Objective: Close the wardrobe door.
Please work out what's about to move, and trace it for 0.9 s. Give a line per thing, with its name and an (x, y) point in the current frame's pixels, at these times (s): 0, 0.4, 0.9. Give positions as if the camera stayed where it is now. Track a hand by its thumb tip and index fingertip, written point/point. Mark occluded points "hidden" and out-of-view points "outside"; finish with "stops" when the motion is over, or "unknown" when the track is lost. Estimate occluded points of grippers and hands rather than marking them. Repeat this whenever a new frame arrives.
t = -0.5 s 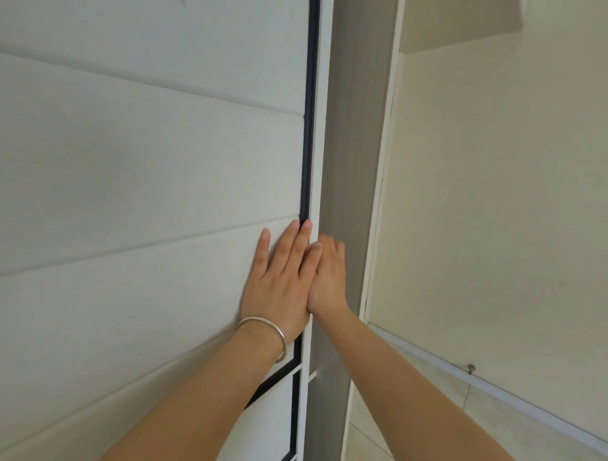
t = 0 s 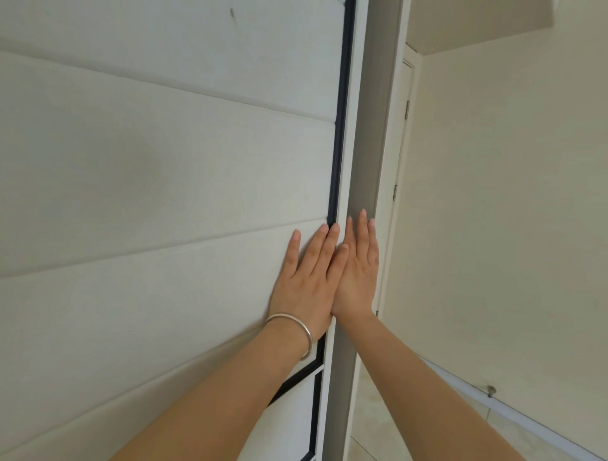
white sliding wardrobe door with black trim: (185, 213) (224, 211) (231, 208)
left hand: (329, 289)/(335, 236) (359, 271)/(374, 226) (356, 274)/(374, 228)
right hand: (326, 244)/(351, 216) (354, 242)/(385, 216) (357, 241)/(376, 227)

